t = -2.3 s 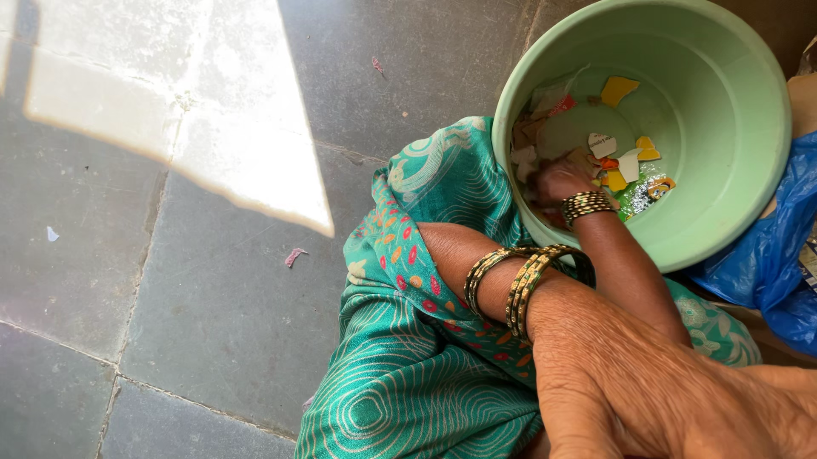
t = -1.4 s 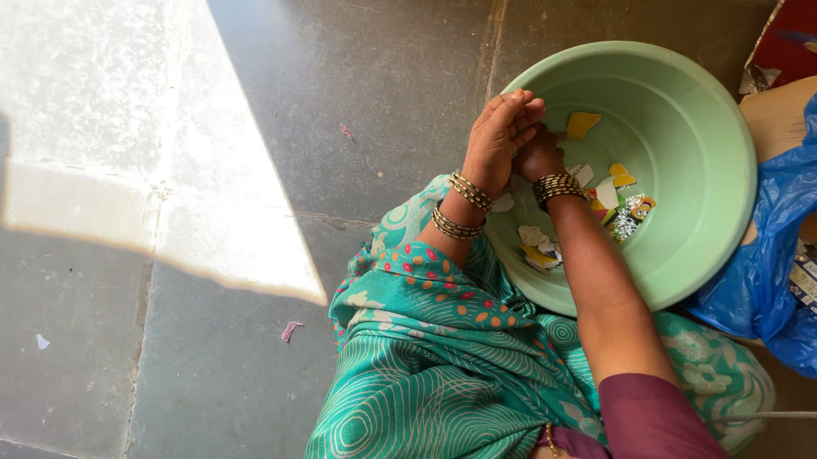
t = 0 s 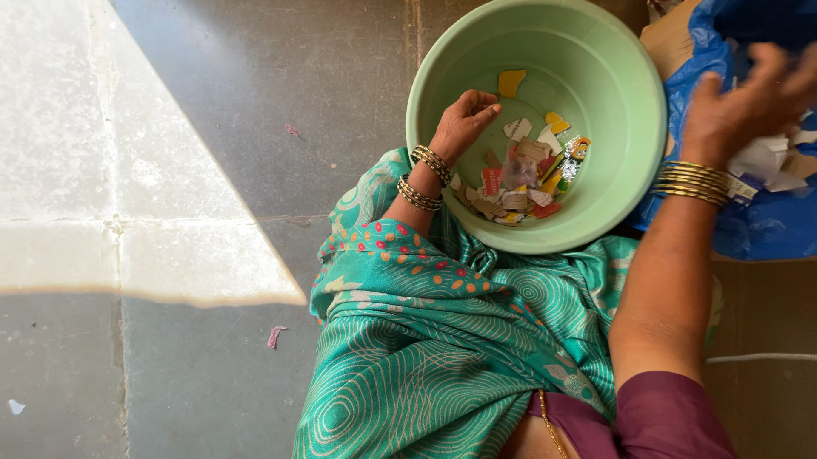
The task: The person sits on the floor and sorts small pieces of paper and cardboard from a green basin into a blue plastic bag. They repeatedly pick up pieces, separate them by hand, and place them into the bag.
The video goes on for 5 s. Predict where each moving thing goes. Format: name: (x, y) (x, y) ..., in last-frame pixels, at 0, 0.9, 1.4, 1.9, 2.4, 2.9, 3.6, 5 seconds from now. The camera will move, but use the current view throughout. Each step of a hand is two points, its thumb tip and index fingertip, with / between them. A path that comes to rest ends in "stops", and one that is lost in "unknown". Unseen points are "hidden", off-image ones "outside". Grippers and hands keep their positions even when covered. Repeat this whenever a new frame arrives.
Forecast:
handful of mixed paper scraps: (517, 179) (506, 205) (501, 214) (500, 192) (574, 108) (538, 149) (541, 147) (535, 163)
maroon card piece with yellow edge: hidden hidden hidden hidden hidden hidden (613, 135) (570, 127)
red-orange printed paper piece: (490, 181) hidden hidden hidden (597, 88) hidden hidden hidden
pale pink translucent scrap: (517, 167) (492, 197) (493, 189) (493, 181) (562, 108) hidden hidden hidden
tan torn cardboard piece: hidden hidden hidden hidden hidden hidden (537, 161) (527, 175)
left hand: (496, 108)/(493, 101) (511, 154)/(502, 130) (513, 152)/(505, 128) (512, 138)/(501, 110) (519, 107)/(518, 110) (532, 116)/(544, 104) (521, 141)/(542, 109) (516, 155)/(542, 130)
right hand: (713, 82)/(756, 58) (504, 213)/(506, 186) (486, 221)/(475, 203) (495, 189)/(494, 181) (569, 100)/(580, 72) (524, 165)/(558, 87) (616, 115)/(637, 65) (593, 101)/(591, 86)

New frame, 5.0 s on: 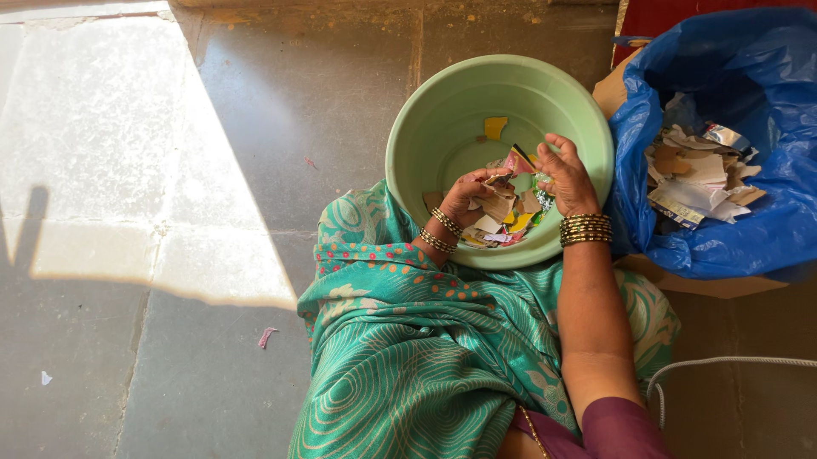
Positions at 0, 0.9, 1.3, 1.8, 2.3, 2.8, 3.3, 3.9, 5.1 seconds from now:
handful of mixed paper scraps: (497, 191) (492, 177) (484, 174) (485, 172) (490, 174) (496, 182) (498, 183) (501, 186) (495, 190)
maroon card piece with yellow edge: (518, 161) (661, 189) stops
red-orange printed paper piece: hidden hidden hidden (481, 173) (492, 180) (500, 184) (503, 178) (506, 192) (650, 120)
tan torn cardboard piece: (495, 205) (492, 190) (484, 184) (497, 185) (699, 159) stops
left hand: (487, 190)/(508, 171) (482, 171)/(491, 161) (469, 162)/(486, 162) (468, 161)/(488, 161) (477, 165)/(493, 158) (486, 172)/(503, 168) (485, 166)/(505, 162) (486, 168)/(506, 164) (463, 154)/(502, 161)
right hand: (544, 147)/(546, 139) (594, 133)/(596, 125) (490, 200)/(488, 171) (507, 186)/(511, 176) (640, 136)/(664, 115) (511, 169)/(510, 158) (675, 145)/(703, 126) (518, 172)/(525, 167) (658, 130)/(668, 123)

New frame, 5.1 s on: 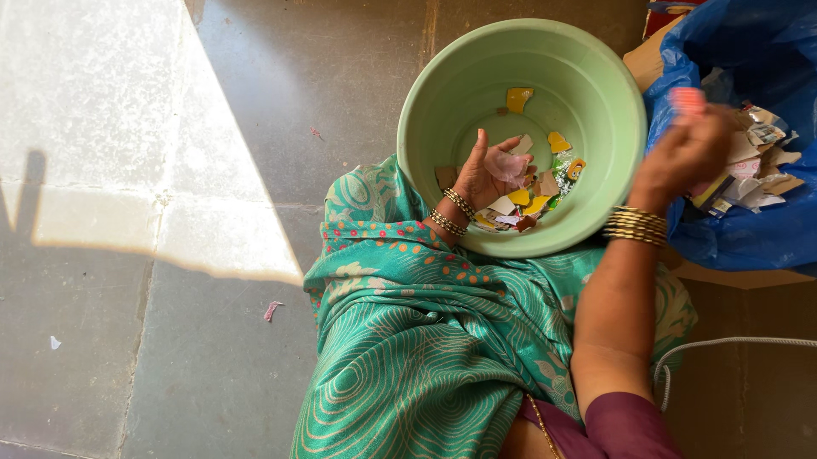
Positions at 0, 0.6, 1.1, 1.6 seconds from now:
red-orange printed paper piece: (687, 101) (749, 156) stops
pale pink translucent scrap: (507, 166) (506, 152) (752, 137) (718, 200)
right hand: (694, 112)/(705, 105) (512, 160)/(510, 147) (751, 140)/outside (519, 163)/(531, 143)

